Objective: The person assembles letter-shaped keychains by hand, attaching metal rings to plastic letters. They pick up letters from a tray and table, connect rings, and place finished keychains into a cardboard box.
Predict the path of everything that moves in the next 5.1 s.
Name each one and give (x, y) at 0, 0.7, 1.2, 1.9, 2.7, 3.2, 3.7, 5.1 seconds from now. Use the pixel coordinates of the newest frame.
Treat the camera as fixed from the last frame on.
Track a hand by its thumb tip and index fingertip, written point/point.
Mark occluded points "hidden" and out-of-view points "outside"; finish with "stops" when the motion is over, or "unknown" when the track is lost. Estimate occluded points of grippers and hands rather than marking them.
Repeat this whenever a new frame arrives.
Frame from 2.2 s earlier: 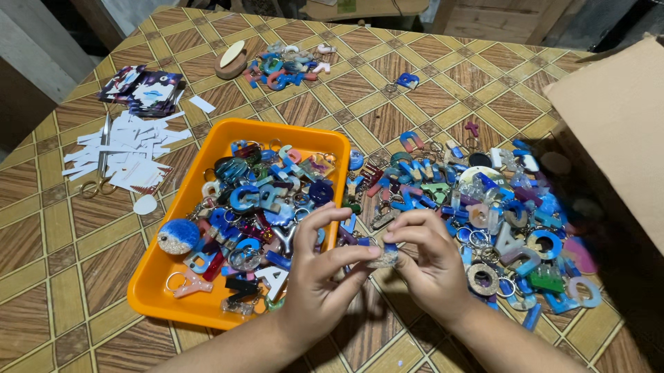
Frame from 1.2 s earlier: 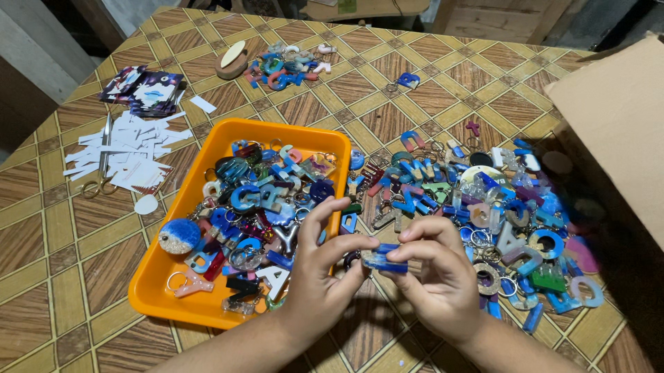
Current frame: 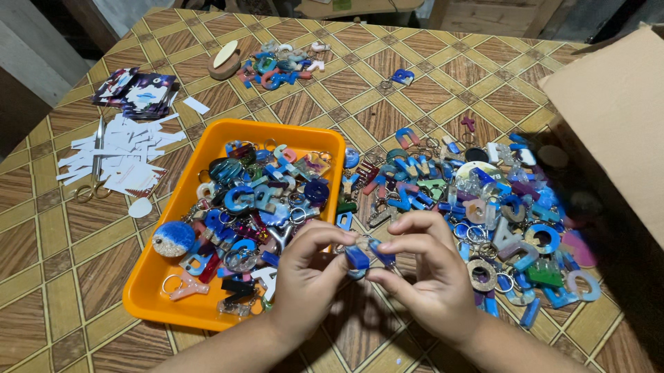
blue and sand letter U keychain: (366, 257) (374, 257) (375, 262) (388, 273) (377, 229) (377, 232) (376, 233) (372, 235)
left hand: (354, 251)/(353, 241) (359, 273)/(352, 256) (360, 275)/(359, 271) (373, 294)/(377, 293) (363, 246)/(362, 236) (366, 250)/(361, 242) (366, 254)/(361, 245) (354, 235)/(350, 231)
right hand: (372, 274)/(383, 248) (401, 248)/(386, 234) (399, 247)/(385, 238) (405, 249)/(392, 247) (401, 227)/(401, 219) (403, 225)/(400, 218) (397, 225)/(394, 215) (388, 226)/(371, 208)

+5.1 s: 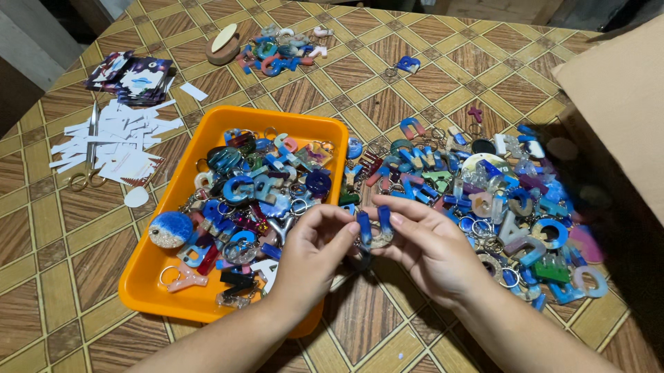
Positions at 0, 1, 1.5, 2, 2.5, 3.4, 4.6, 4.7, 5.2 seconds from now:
blue and sand letter U keychain: (375, 228) (375, 227) (376, 227) (377, 227) (376, 227) (373, 223) (390, 242) (399, 252) (427, 304)
left hand: (356, 227)/(353, 224) (361, 235)/(356, 225) (361, 234)/(357, 225) (360, 234)/(358, 222) (359, 233)/(359, 220) (377, 255)/(364, 205) (383, 270)/(374, 228) (389, 279)/(385, 240) (410, 321)/(427, 285)
right hand: (391, 219)/(374, 199) (394, 219)/(376, 202) (395, 221)/(377, 204) (396, 222)/(379, 203) (396, 223)/(380, 204) (388, 235)/(388, 215) (412, 232)/(407, 212) (423, 243)/(417, 230) (429, 335)/(446, 285)

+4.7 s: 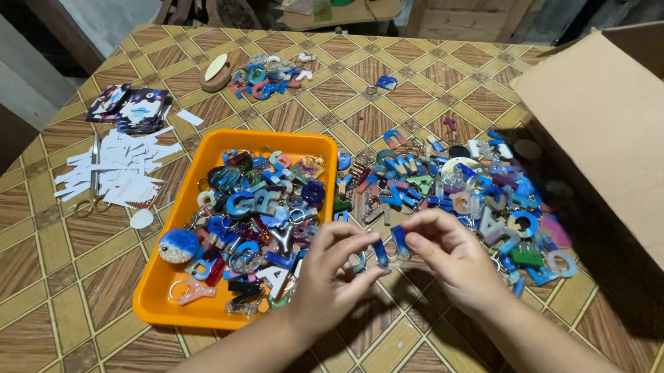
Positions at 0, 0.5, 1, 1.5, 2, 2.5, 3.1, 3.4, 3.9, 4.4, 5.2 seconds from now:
blue and sand letter U keychain: (390, 248) (419, 292) (427, 316) (424, 322) (420, 325) (415, 309) (409, 301) (405, 297) (405, 311) (414, 315) (415, 312)
left hand: (384, 271)/(377, 237) (405, 307)/(416, 272) (418, 332)/(423, 292) (416, 329)/(424, 293) (420, 324)/(432, 302) (414, 318)/(420, 284) (402, 322)/(415, 277) (408, 320)/(404, 275) (415, 329)/(411, 285) (416, 320)/(419, 293) (414, 317)/(424, 299)
right hand: (410, 239)/(404, 228) (423, 321)/(434, 275) (436, 334)/(441, 297) (427, 350)/(438, 311) (417, 352)/(427, 315) (420, 346)/(424, 325) (421, 344)/(418, 323) (421, 344)/(424, 312) (419, 339)/(423, 297) (418, 338)/(420, 293) (419, 341)/(417, 294)

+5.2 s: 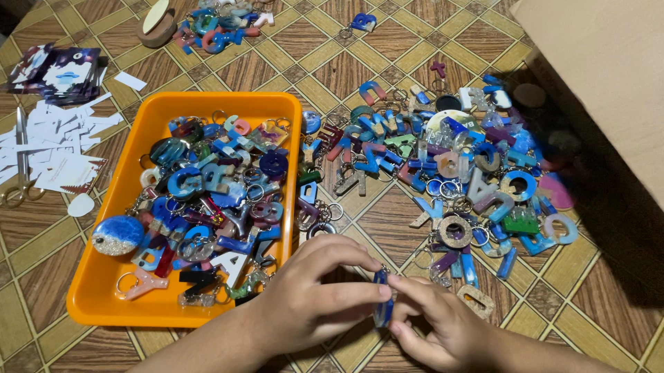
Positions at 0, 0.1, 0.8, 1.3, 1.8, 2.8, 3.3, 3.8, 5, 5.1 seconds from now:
blue and sand letter U keychain: (383, 299) (383, 299) (381, 290) (382, 280) (381, 301) (389, 301) stops
left hand: (378, 308)/(388, 291) (379, 305)/(386, 288) (379, 299)/(382, 262) (373, 301)/(373, 243) (382, 326)/(361, 241) (374, 300)/(366, 250) (374, 296)/(364, 261) (378, 300)/(364, 268) (379, 300)/(364, 273) (379, 301)/(364, 275)
right hand: (391, 326)/(387, 277) (392, 327)/(389, 276) (389, 331)/(380, 275) (395, 309)/(400, 257) (385, 317)/(374, 275) (411, 327)/(372, 284) (411, 313)/(374, 293) (413, 303)/(376, 292) (409, 306)/(387, 263) (412, 307)/(394, 266)

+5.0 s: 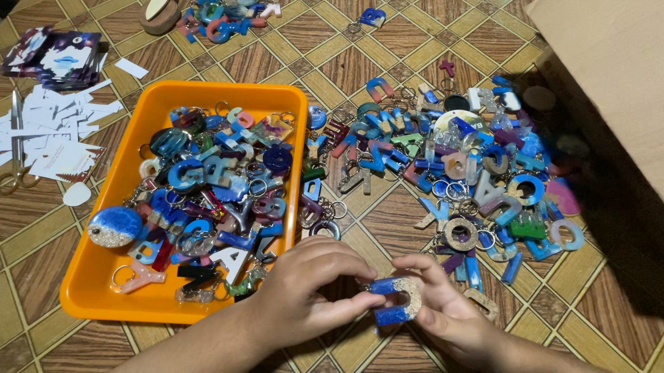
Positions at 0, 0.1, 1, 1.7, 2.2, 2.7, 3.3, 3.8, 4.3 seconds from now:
blue and sand letter U keychain: (396, 299) (397, 301) (398, 306) (397, 303) (398, 305) (395, 293) (394, 295) (388, 285) (391, 336)
left hand: (386, 304)/(372, 276) (386, 305)/(372, 277) (386, 305)/(377, 281) (387, 304)/(378, 281) (387, 308)/(377, 283) (382, 302)/(379, 271) (385, 307)/(382, 273) (377, 285)/(375, 260) (378, 325)/(388, 315)
right hand: (416, 310)/(393, 265) (418, 311)/(400, 268) (420, 332)/(404, 285) (420, 321)/(404, 278) (424, 323)/(400, 278) (419, 291)/(388, 295) (410, 285)/(388, 301) (403, 286)/(392, 289) (401, 362)/(421, 330)

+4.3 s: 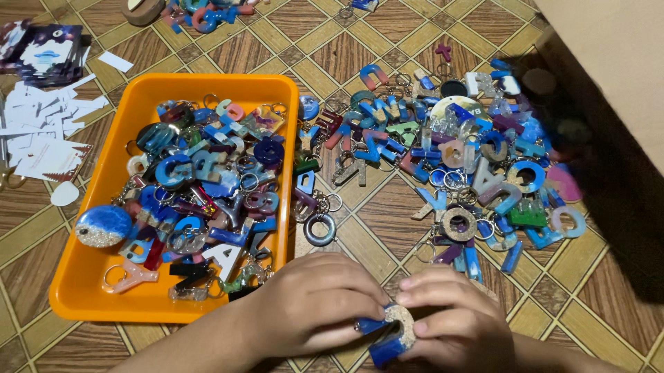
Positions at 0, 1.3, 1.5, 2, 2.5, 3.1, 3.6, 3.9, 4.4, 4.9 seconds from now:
blue and sand letter U keychain: (387, 334) (390, 335) (390, 336) (389, 334) (386, 333) (385, 329) (389, 315) (393, 291) (396, 282) (395, 278)
left hand: (373, 324)/(382, 312) (388, 326)/(400, 316) (388, 324)/(397, 318) (382, 323)/(383, 316) (377, 321)/(372, 317) (375, 318)/(367, 311) (377, 307)/(371, 298) (390, 315)/(378, 275) (382, 310)/(368, 248) (389, 306)/(370, 257)
right hand: (399, 358)/(418, 325) (396, 356)/(425, 323) (394, 356)/(427, 323) (393, 356)/(425, 323) (388, 354)/(405, 315) (393, 351)/(405, 322) (402, 340)/(412, 301) (416, 291)/(402, 291) (418, 285)/(403, 290) (413, 286)/(397, 287)

